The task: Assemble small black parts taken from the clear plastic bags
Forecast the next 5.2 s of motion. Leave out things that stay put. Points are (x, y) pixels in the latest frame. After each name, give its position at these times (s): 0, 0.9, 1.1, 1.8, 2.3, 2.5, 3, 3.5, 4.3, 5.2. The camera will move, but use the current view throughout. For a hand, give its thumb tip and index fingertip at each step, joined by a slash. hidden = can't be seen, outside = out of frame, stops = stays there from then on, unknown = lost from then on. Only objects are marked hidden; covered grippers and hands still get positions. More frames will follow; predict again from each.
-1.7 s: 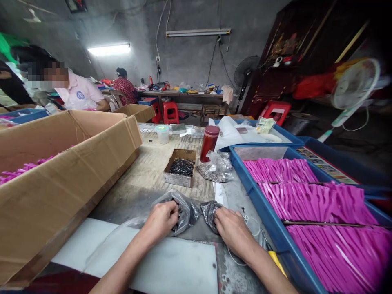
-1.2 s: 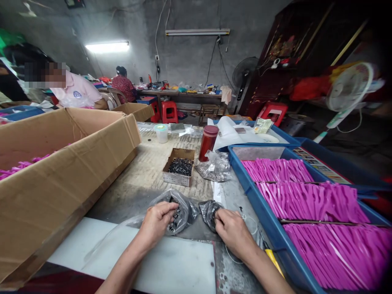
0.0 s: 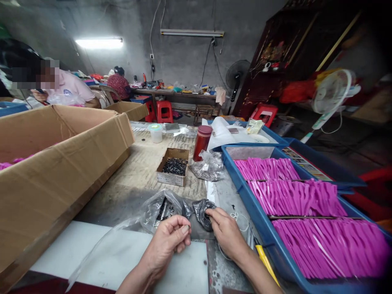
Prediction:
small black plastic part: (189, 228) (198, 234) (199, 235) (199, 233) (200, 230) (201, 231) (199, 231) (200, 235) (201, 234) (201, 239)
small metal clip: hidden hidden hidden hidden (209, 227) (205, 232) (202, 233) (201, 239) (204, 238) (204, 241)
left hand: (191, 226)/(189, 228) (201, 234)/(199, 234) (203, 234)/(200, 235) (201, 232)/(199, 234) (201, 230)/(200, 231) (201, 230)/(200, 232) (201, 231)/(199, 231) (202, 233)/(199, 233) (202, 236)/(200, 237) (204, 241)/(204, 245)
right hand: (214, 218)/(203, 214) (215, 217)/(204, 213) (215, 217)/(205, 214) (215, 217)/(207, 215) (211, 228)/(208, 224) (206, 233)/(203, 232) (201, 236)/(198, 239) (202, 241)/(204, 254) (205, 240)/(207, 252) (205, 242)/(209, 255)

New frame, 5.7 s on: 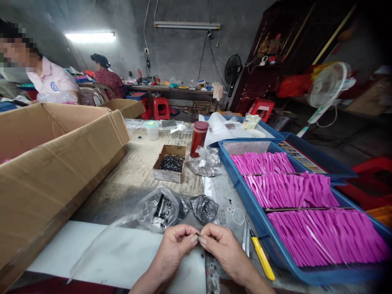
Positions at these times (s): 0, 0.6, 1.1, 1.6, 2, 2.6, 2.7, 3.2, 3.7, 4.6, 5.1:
small black plastic part: (198, 235) (168, 174) hidden hidden hidden hidden hidden hidden hidden hidden hidden
small black plastic part: hidden hidden hidden hidden hidden (167, 213) (169, 212) (186, 225) (199, 229) (200, 235) (201, 236)
small metal clip: hidden hidden hidden hidden hidden hidden hidden (206, 216) (202, 224) (204, 231) (204, 233)
left hand: (200, 236)/(201, 240) (170, 178)/(170, 178) (163, 186)/(168, 187) (162, 214)/(166, 218) (158, 213)/(165, 217) (167, 215)/(171, 212) (169, 217)/(173, 212) (187, 226)/(188, 227) (203, 227)/(201, 236) (202, 236)/(201, 240) (202, 239)/(202, 243)
right hand: (200, 238)/(205, 249) (211, 212)/(207, 214) (209, 212)/(205, 216) (209, 211)/(206, 216) (207, 210)/(205, 215) (209, 210)/(202, 209) (209, 210)/(203, 208) (206, 216)/(206, 213) (203, 223)/(203, 218) (207, 229)/(205, 224) (206, 231)/(205, 226)

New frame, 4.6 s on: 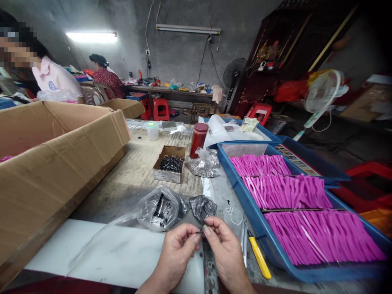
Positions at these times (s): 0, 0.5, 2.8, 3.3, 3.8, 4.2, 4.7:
small black plastic part: (200, 234) (200, 235) (188, 237) (190, 236) (189, 235) (179, 211) hidden
small metal clip: (203, 230) (203, 232) (191, 233) (192, 234) (191, 233) hidden hidden
left hand: (201, 235)/(200, 239) (201, 238)/(201, 241) (187, 239)/(193, 240) (188, 239)/(191, 245) (187, 237)/(190, 245) (177, 211)/(179, 214) (166, 161)/(169, 157)
right hand: (206, 228)/(204, 223) (205, 230)/(204, 225) (189, 234)/(190, 239) (191, 232)/(193, 240) (191, 232)/(197, 243) (199, 222)/(197, 228) (207, 211)/(201, 214)

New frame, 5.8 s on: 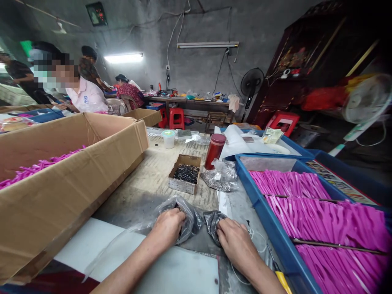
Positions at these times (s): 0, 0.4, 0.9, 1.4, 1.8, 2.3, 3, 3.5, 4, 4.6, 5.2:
small black plastic part: hidden hidden (180, 219) (184, 224) (197, 241) (204, 251) (205, 255) (205, 256) (205, 259) stops
small metal clip: hidden hidden hidden hidden (216, 246) (210, 254) (210, 257) (209, 258) (209, 261) stops
left hand: (181, 221)/(185, 229) (179, 218)/(183, 224) (178, 222)/(183, 219) (185, 228)/(189, 219) (198, 242)/(200, 240) (205, 252)/(203, 259) (201, 255)/(203, 263) (201, 257)/(203, 265) (202, 259)/(204, 271) (204, 263)/(206, 275) (202, 260)/(206, 273)
right hand: (222, 228)/(219, 235) (223, 230)/(221, 236) (224, 232)/(223, 239) (224, 235)/(225, 246) (221, 246)/(221, 257) (214, 256)/(216, 270) (215, 261)/(215, 273) (215, 261)/(216, 274) (213, 262)/(215, 276) (211, 263)/(213, 278) (209, 261)/(211, 274)

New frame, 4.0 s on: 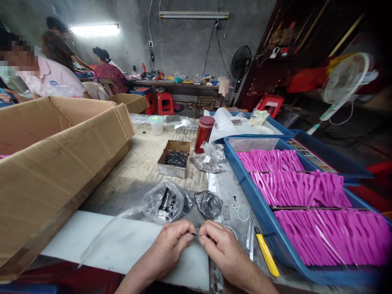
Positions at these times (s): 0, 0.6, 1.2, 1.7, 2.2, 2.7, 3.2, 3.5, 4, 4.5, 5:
small black plastic part: hidden hidden hidden hidden hidden hidden hidden hidden (172, 203) (179, 211) (191, 218)
left hand: (191, 235)/(193, 244) (193, 237)/(195, 247) (191, 235)/(195, 245) (174, 169)/(176, 172) (166, 184)/(170, 191) (170, 203)/(175, 207) (172, 202)/(177, 206) (169, 201)/(172, 208) (173, 204)/(175, 200) (181, 210)/(180, 211) (191, 220)/(191, 223)
right hand: (202, 236)/(203, 247) (199, 236)/(202, 249) (199, 235)/(200, 246) (211, 215)/(207, 218) (210, 208)/(207, 211) (209, 207)/(206, 210) (210, 207)/(207, 212) (210, 207)/(208, 212) (210, 208)/(207, 211) (214, 209)/(208, 210) (213, 215)/(208, 213)

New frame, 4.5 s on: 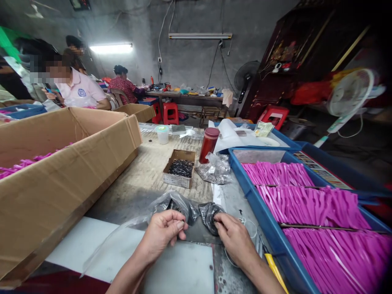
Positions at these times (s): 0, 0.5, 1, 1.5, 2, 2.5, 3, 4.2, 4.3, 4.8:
small black plastic part: (184, 222) (196, 231) (205, 237) (206, 238) (206, 239) (206, 240) (207, 243) (179, 175) hidden hidden
small metal clip: hidden (215, 228) (211, 239) (209, 240) (209, 241) (208, 242) (208, 245) hidden hidden hidden
left hand: (186, 221)/(185, 222) (197, 233)/(196, 236) (207, 236)/(205, 240) (207, 238)/(206, 244) (207, 238)/(206, 245) (207, 241)/(206, 245) (209, 245)/(208, 251) (182, 180)/(182, 183) (179, 169)/(180, 171) (175, 199)/(180, 206)
right hand: (219, 223)/(213, 223) (219, 228)/(213, 226) (213, 241)/(209, 235) (210, 243)/(207, 240) (209, 243)/(207, 242) (209, 245)/(207, 241) (209, 247)/(207, 240) (218, 228)/(214, 226) (218, 224)/(213, 222) (216, 221)/(211, 224)

